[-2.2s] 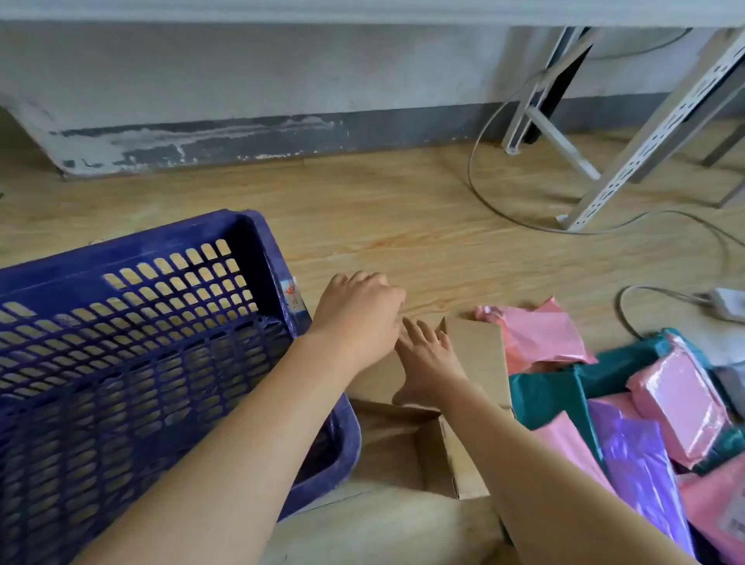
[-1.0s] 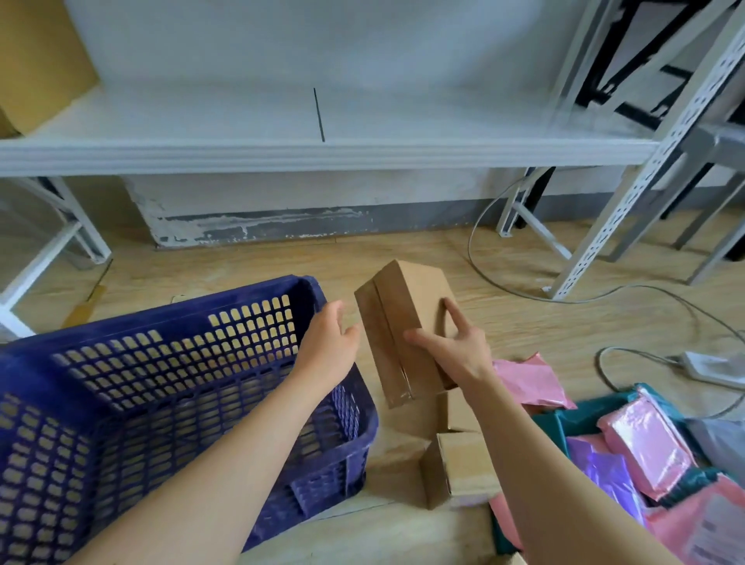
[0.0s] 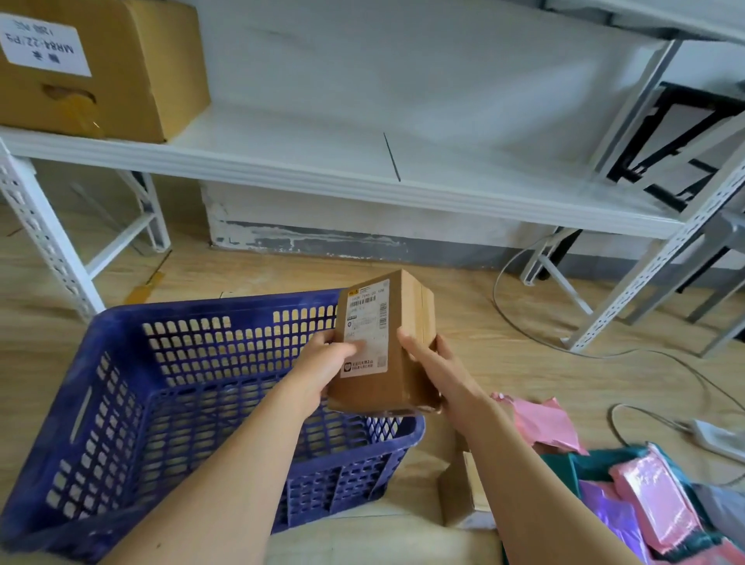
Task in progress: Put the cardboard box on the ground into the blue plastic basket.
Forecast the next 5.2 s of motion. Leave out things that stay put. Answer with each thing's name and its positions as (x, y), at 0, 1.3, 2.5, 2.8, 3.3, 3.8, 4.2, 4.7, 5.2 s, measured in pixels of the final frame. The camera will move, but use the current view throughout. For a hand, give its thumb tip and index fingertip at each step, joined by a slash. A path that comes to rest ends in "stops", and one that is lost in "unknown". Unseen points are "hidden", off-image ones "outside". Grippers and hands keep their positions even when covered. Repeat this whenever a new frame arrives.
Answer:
cardboard box with yellow-marked label: (384, 344) (330, 376) (331, 378) (331, 377) (342, 388) stops
cardboard box with white label: (467, 493) (467, 493) (467, 493) (467, 493) (467, 493) (467, 493) (467, 493) (472, 488) (492, 497)
left hand: (362, 343)/(350, 333) (318, 390)/(316, 376) (318, 400)/(308, 386) (320, 380)/(320, 376) (378, 345)/(386, 342) (485, 393)/(495, 388) (475, 481)/(487, 442) (454, 501)/(457, 443) (471, 481)/(460, 427)
right hand: (392, 333)/(411, 336) (351, 373)/(358, 363) (347, 387)/(337, 370) (356, 370)/(341, 358) (433, 364)/(412, 354) (547, 406)/(528, 394) (522, 485)/(510, 436) (499, 506)/(478, 438) (499, 483)/(503, 439)

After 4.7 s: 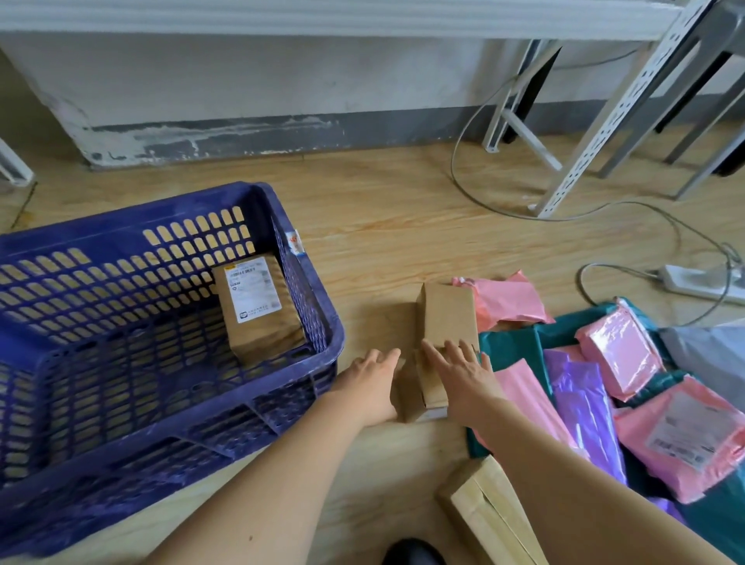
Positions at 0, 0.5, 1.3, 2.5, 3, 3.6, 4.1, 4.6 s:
cardboard box with white label: (423, 386) (441, 394) (437, 294) (217, 321) (254, 363) (268, 369) (271, 367) (271, 358)
left hand: (397, 408)/(399, 344) (411, 385)/(399, 326) (372, 281)/(336, 247) (189, 310)/(188, 330) (222, 379)/(225, 381) (236, 391)/(238, 392) (230, 395)/(237, 375) (220, 334)/(211, 313)
right hand: (453, 398)/(426, 333) (447, 378)/(453, 329) (491, 254)/(488, 246) (248, 292)/(256, 267) (281, 339)/(293, 335) (272, 355)/(281, 343) (273, 346)/(280, 348) (270, 305)/(257, 301)

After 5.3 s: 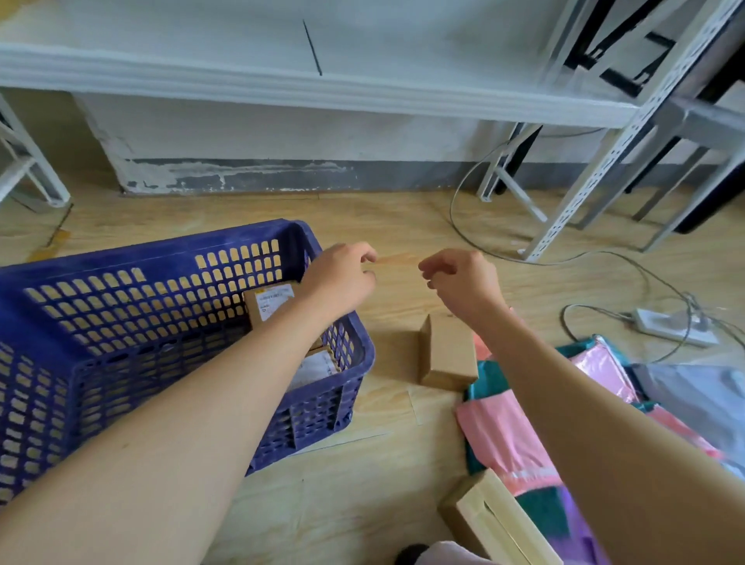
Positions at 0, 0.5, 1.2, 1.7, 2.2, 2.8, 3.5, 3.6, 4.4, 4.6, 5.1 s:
cardboard box with red-marked label: (449, 351) (449, 351) (449, 351) (449, 351) (453, 350) (477, 333) (369, 290) (355, 288) (284, 285) (271, 292) (264, 301)
left hand: (366, 267)/(378, 253) (455, 349)/(468, 333) (435, 377)/(441, 348) (421, 364)/(414, 342) (425, 360)/(418, 341) (448, 307)/(436, 275) (315, 288)/(309, 269) (301, 287)/(297, 271) (228, 276)/(216, 268) (218, 294)/(209, 286) (227, 315)/(223, 306)
right hand: (442, 275)/(419, 267) (519, 361)/(497, 351) (458, 370)/(468, 343) (424, 366)/(462, 334) (442, 363)/(470, 341) (504, 302)/(512, 321) (423, 262)/(408, 287) (408, 260)/(392, 286) (305, 261)/(328, 264) (290, 277)/(315, 265) (280, 291)/(294, 269)

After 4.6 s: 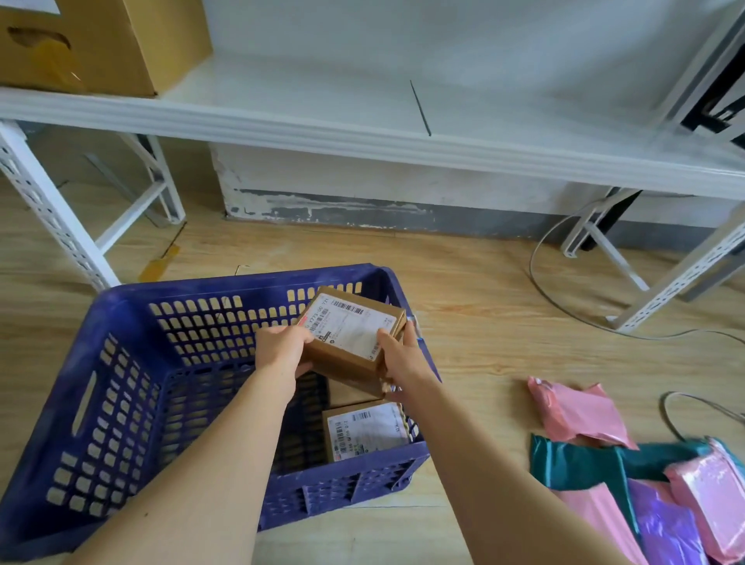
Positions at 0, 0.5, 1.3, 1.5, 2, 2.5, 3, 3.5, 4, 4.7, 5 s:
left hand: (310, 338)/(303, 329) (309, 354)/(305, 342) (309, 343)/(308, 338) (317, 345)/(316, 341) (317, 347)/(320, 343) (313, 342)/(308, 333) (309, 337)/(301, 331) (320, 336)/(306, 326) (351, 333)/(332, 313) (330, 323)/(322, 319) (380, 315)/(384, 306)
right hand: (379, 331)/(401, 319) (362, 338)/(376, 315) (361, 352)/(368, 341) (361, 352)/(371, 324) (369, 352)/(364, 333) (365, 349)/(362, 337) (351, 368)/(361, 375) (356, 343)/(364, 326) (359, 348)/(377, 328) (382, 346)/(370, 330) (426, 358)/(405, 346)

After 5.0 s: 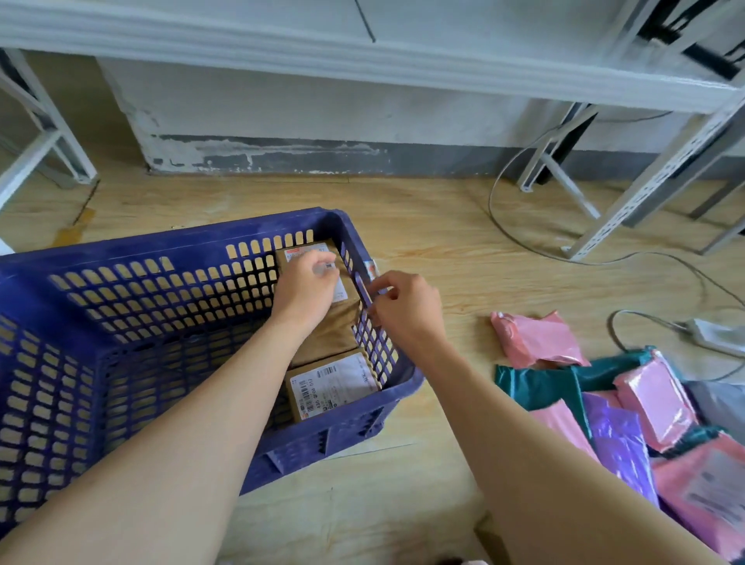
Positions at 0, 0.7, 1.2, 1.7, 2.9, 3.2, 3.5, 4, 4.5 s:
cardboard box with blue-marked label: (490, 538) (490, 538) (490, 538) (491, 546) (469, 310) (449, 316) (428, 303) (349, 307) (337, 330)
left hand: (332, 260)/(336, 250) (553, 335)/(563, 326) (569, 477)/(593, 438) (539, 508)/(554, 455) (449, 274)/(436, 317) (438, 309)/(432, 358) (421, 313)/(414, 315) (329, 304)/(308, 288) (310, 316)/(314, 303)
right hand: (387, 302)/(363, 292) (609, 357)/(581, 344) (620, 494)/(595, 467) outside/(548, 497) (595, 397)/(584, 305) (554, 389)/(565, 366) (500, 336)/(496, 329) (351, 273)/(344, 283) (351, 330)/(370, 315)

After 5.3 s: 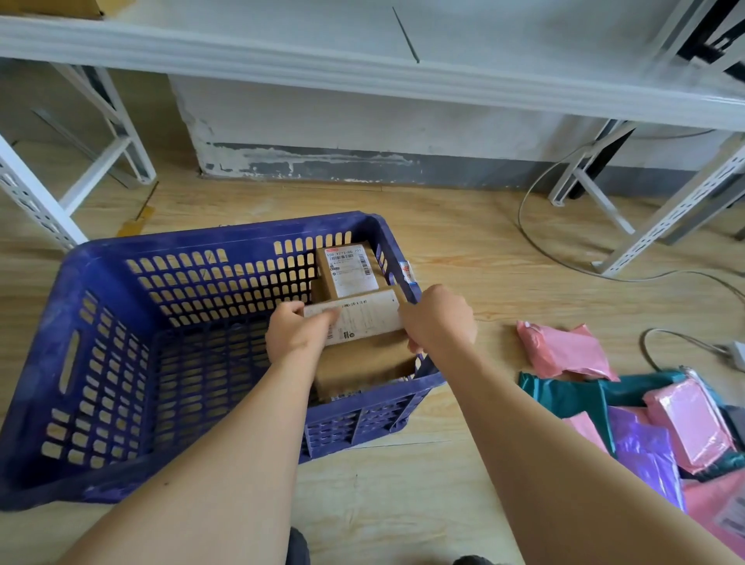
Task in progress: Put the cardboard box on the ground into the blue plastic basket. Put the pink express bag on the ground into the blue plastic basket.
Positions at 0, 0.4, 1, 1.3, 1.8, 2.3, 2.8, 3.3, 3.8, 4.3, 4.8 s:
cardboard box with blue-marked label: (360, 343) (363, 353) (363, 356) (363, 356) (365, 355) (376, 352) stops
pink express bag: (585, 430) (585, 430) (585, 430) (585, 430) (585, 430) (585, 430) (585, 430) (585, 430) (585, 430) (667, 472) (649, 459)
left hand: (338, 304)/(312, 300) (327, 361)/(313, 323) (345, 363)/(337, 348) (346, 359)/(338, 342) (347, 336)/(310, 323) (409, 291)/(403, 266) (550, 325)/(551, 295) (648, 446)/(653, 393) (600, 475)/(605, 427) (561, 469)/(566, 431) (555, 468)/(557, 428)
right hand: (416, 312)/(414, 317) (402, 349)/(403, 345) (410, 348)/(405, 340) (409, 347)/(406, 338) (413, 347)/(401, 329) (469, 322)/(453, 315) (646, 343)/(619, 336) outside/(712, 460) (650, 522)/(646, 497) (613, 522)/(629, 512) (596, 508)/(605, 508)

